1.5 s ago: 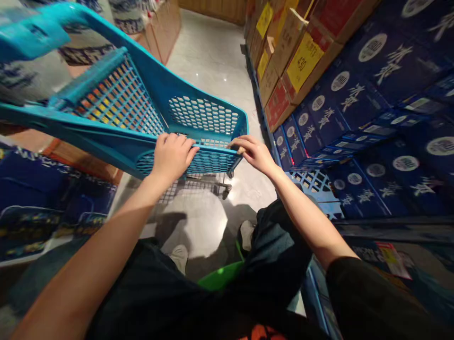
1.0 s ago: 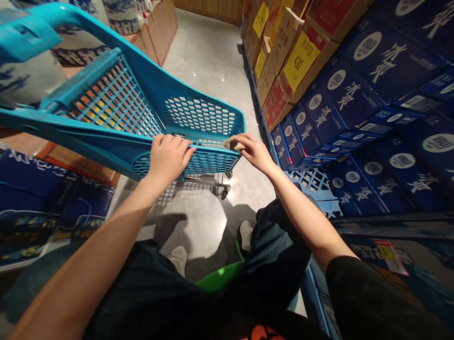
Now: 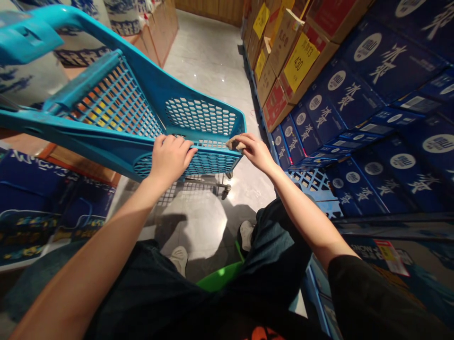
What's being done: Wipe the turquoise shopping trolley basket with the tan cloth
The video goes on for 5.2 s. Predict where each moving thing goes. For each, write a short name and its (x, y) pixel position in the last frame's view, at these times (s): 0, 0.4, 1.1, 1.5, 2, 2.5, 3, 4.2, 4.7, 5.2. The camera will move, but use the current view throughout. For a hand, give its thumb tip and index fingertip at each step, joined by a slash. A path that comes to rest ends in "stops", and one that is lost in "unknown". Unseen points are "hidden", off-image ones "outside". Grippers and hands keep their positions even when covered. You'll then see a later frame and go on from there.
right hand: (243, 151)/(230, 143) (242, 152)/(229, 144) (240, 155)/(226, 148) (245, 150)/(232, 144) (243, 152)/(230, 147) (240, 152)/(228, 148) (242, 152)/(228, 146) (232, 153)/(220, 149) stops

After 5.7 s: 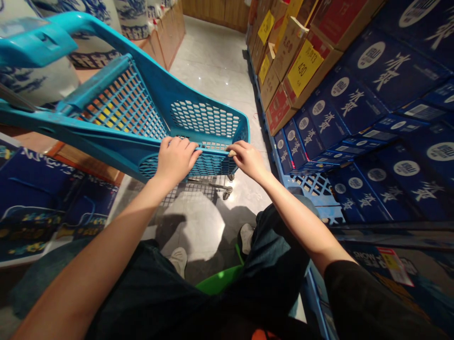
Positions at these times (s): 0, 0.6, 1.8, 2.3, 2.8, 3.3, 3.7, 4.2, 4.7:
tan cloth: (232, 153) (230, 156) (224, 152) (170, 124) (195, 142) (186, 140) stops
left hand: (198, 152)/(198, 150) (199, 151)/(199, 150) (226, 157)/(223, 147) (173, 134)/(173, 111) (186, 151)/(198, 139) (181, 150)/(197, 139) (173, 148)/(190, 136) (180, 149)/(196, 135) (180, 150)/(195, 136)
right hand: (234, 156)/(224, 151) (233, 160)/(223, 140) (223, 167)/(223, 134) (227, 163)/(224, 151) stops

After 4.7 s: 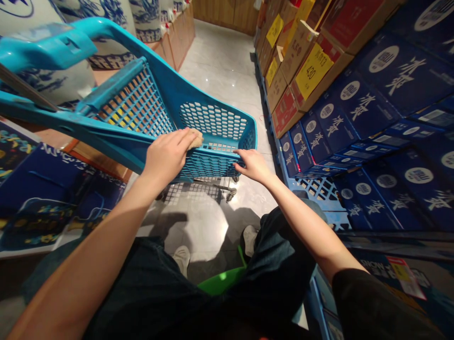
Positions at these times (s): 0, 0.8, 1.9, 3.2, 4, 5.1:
tan cloth: (194, 139) (200, 141) (210, 146) (215, 129) (200, 124) (199, 124)
left hand: (189, 150)/(204, 137) (191, 152)/(204, 138) (204, 152)/(217, 142) (210, 135)/(220, 127) (194, 129)/(203, 120) (192, 134)/(205, 121)
right hand: (235, 164)/(233, 153) (231, 162)/(233, 155) (232, 161)/(232, 155) (222, 142)/(223, 141) (222, 141)/(224, 138) (224, 143)/(226, 138)

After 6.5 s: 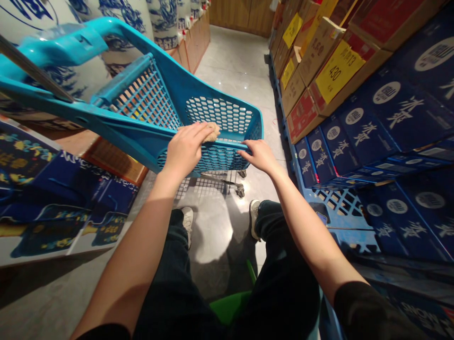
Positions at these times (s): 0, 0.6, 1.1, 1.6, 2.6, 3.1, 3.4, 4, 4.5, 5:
tan cloth: (209, 132) (206, 131) (208, 133) (207, 132) (212, 133) (217, 135) (222, 136) (200, 128) stops
left hand: (200, 143)/(216, 131) (197, 142)/(213, 129) (202, 144)/(217, 130) (200, 144)/(214, 130) (205, 145)/(218, 131) (210, 148)/(224, 134) (212, 149)/(229, 134) (194, 138)/(206, 123) stops

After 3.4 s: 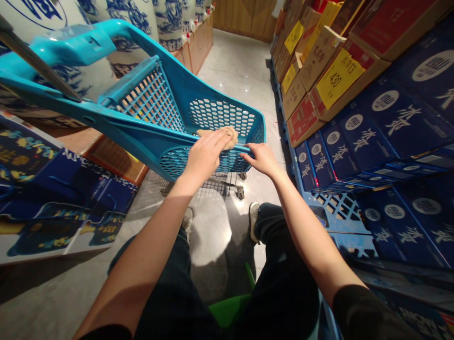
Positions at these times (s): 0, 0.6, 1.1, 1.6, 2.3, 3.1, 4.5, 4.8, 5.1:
tan cloth: (226, 138) (204, 130) (207, 131) (204, 131) (233, 140) (221, 137) (204, 129) (220, 137) (215, 136)
left hand: (215, 150)/(232, 136) (197, 139)/(210, 125) (200, 141)/(212, 127) (198, 142)/(211, 126) (223, 155)/(238, 142) (212, 150)/(226, 136) (197, 142)/(208, 125) (208, 149)/(223, 133) (206, 149)/(221, 134)

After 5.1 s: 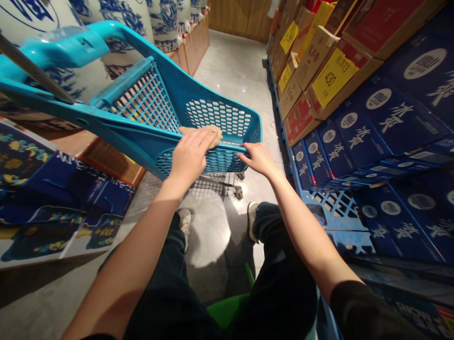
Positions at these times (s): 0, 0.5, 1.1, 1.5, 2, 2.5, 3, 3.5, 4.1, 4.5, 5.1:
tan cloth: (211, 136) (222, 138) (220, 137) (222, 137) (223, 139) (224, 138) (223, 138) (223, 137) (217, 136) (223, 138) (208, 133)
left hand: (202, 149)/(217, 134) (211, 154)/(225, 138) (209, 153)/(223, 137) (211, 155)/(226, 140) (213, 155)/(228, 140) (215, 155)/(228, 140) (214, 155)/(229, 140) (214, 155)/(229, 140) (205, 149)/(218, 133) (213, 154)/(228, 139) (201, 145)/(213, 130)

